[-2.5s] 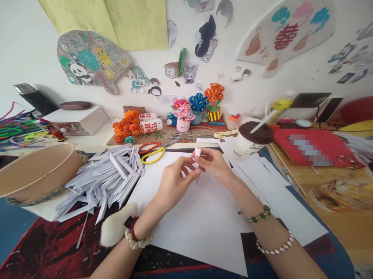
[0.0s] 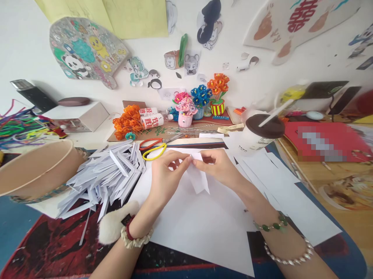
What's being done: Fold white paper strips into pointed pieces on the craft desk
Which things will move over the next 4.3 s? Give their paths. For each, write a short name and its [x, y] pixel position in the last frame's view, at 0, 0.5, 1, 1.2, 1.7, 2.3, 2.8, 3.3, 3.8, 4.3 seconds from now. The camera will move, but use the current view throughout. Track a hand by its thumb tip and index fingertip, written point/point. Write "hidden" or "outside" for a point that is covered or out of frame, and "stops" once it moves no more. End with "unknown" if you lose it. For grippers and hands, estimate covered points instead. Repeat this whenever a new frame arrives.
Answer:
white paper strip: [198, 172] [198, 171] [198, 173] [199, 173] [201, 174] [202, 175] [204, 172] [204, 170] [190, 142] [203, 146]
left hand: [192, 158]/[193, 161] [189, 157]/[190, 160] [191, 157]/[189, 160] [191, 157]/[190, 160] [190, 156]/[188, 159] [189, 156]/[190, 162] [192, 159]/[189, 170] [190, 157]/[185, 170] [180, 148]/[174, 153] [198, 162]/[193, 165]
right hand: [190, 161]/[197, 170] [187, 165]/[185, 162] [188, 166]/[186, 163] [188, 165]/[186, 163] [189, 164]/[192, 168] [188, 165]/[194, 170] [191, 162]/[191, 161] [192, 162]/[192, 162] [209, 142]/[198, 139] [194, 157]/[199, 162]

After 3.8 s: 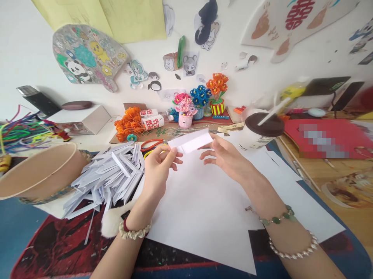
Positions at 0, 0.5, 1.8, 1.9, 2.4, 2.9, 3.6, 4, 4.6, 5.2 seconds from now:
white paper strip: [190, 142] [203, 146] [192, 143] [193, 142] [195, 140] stops
left hand: [180, 149]/[175, 153] [198, 161]/[193, 165] [191, 161]/[193, 162] [191, 159]/[192, 153] [192, 155]/[188, 160] [192, 156]/[188, 162] [191, 155]/[188, 164] stops
right hand: [208, 142]/[198, 139] [194, 157]/[199, 162] [194, 158]/[199, 166] [194, 157]/[195, 164] [192, 157]/[189, 156] [192, 156]/[189, 158] [190, 156]/[191, 161] [192, 156]/[194, 162] stops

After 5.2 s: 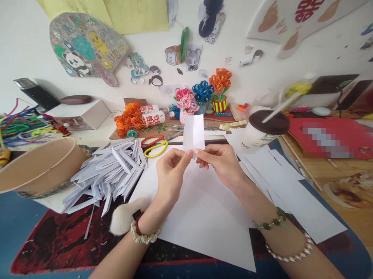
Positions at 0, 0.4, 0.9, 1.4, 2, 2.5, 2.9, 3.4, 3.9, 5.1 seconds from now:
white paper strip: [194, 136] [194, 136] [195, 138] [197, 137] [200, 136] [199, 136] [193, 135] [199, 137] [201, 138] [200, 144]
left hand: [193, 152]/[189, 162] [193, 152]/[190, 161] [194, 152]/[192, 161] [188, 150]/[192, 163] [195, 153]/[199, 165] [198, 155]/[197, 166] [193, 153]/[191, 168] [197, 156]/[195, 169] [198, 158]/[195, 169] [193, 154]/[191, 164]
right hand: [194, 151]/[198, 160] [195, 151]/[196, 159] [194, 153]/[195, 158] [196, 152]/[200, 159] [198, 151]/[201, 159] [197, 151]/[199, 158] [193, 156]/[191, 158] [196, 154]/[198, 161] [202, 153]/[200, 162] [197, 156]/[196, 161]

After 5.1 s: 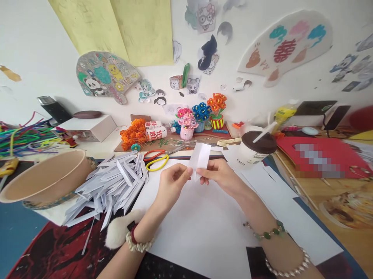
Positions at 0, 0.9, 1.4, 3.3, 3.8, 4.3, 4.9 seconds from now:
white paper strip: [199, 160] [198, 171] [194, 179] [191, 180] [191, 181] [191, 177] [195, 173]
left hand: [193, 169]/[191, 178] [193, 170]/[191, 175] [186, 168]/[187, 170] [187, 169]/[188, 164] [187, 169]/[188, 165] [185, 168]/[186, 162] [185, 160]/[192, 169]
right hand: [196, 171]/[195, 176] [196, 169]/[194, 168] unknown

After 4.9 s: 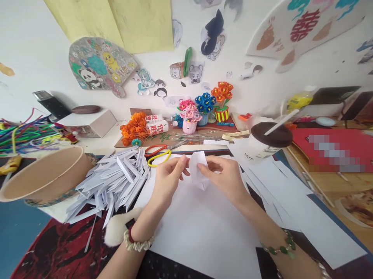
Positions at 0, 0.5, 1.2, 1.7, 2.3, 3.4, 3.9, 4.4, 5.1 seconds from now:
white paper strip: [199, 170] [197, 174] [201, 176] [199, 176] [201, 178] [202, 179] [201, 179] [198, 173] [197, 173]
left hand: [188, 156]/[195, 165] [193, 163]/[193, 164] stops
right hand: [199, 166]/[195, 164] [195, 168]/[194, 172] [194, 166]/[201, 176] [193, 169]/[210, 180] [192, 171]/[196, 174] [194, 175]/[192, 166] [201, 165]/[204, 165] [201, 168]/[201, 172] [198, 167]/[197, 169]

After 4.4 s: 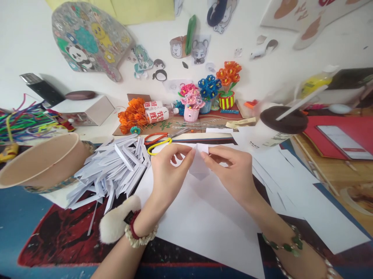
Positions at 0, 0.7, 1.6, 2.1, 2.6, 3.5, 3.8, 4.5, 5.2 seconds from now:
white paper strip: [200, 161] [199, 161] [202, 167] [203, 168] [205, 170] [207, 171] [203, 172] [201, 148] [210, 140]
left hand: [194, 151]/[194, 155] [194, 151]/[193, 154] [196, 154]/[194, 158] [198, 154]/[194, 158] [197, 153]/[196, 155] [196, 152]/[194, 162] [195, 154]/[192, 166] [189, 145]/[186, 151] [201, 153]/[195, 161]
right hand: [204, 155]/[203, 160] [200, 154]/[200, 157] [200, 159]/[196, 155] [198, 158]/[198, 162] [198, 160]/[203, 167] [198, 164]/[197, 161] [198, 163]/[196, 159] [206, 151]/[204, 140] [205, 153]/[205, 154]

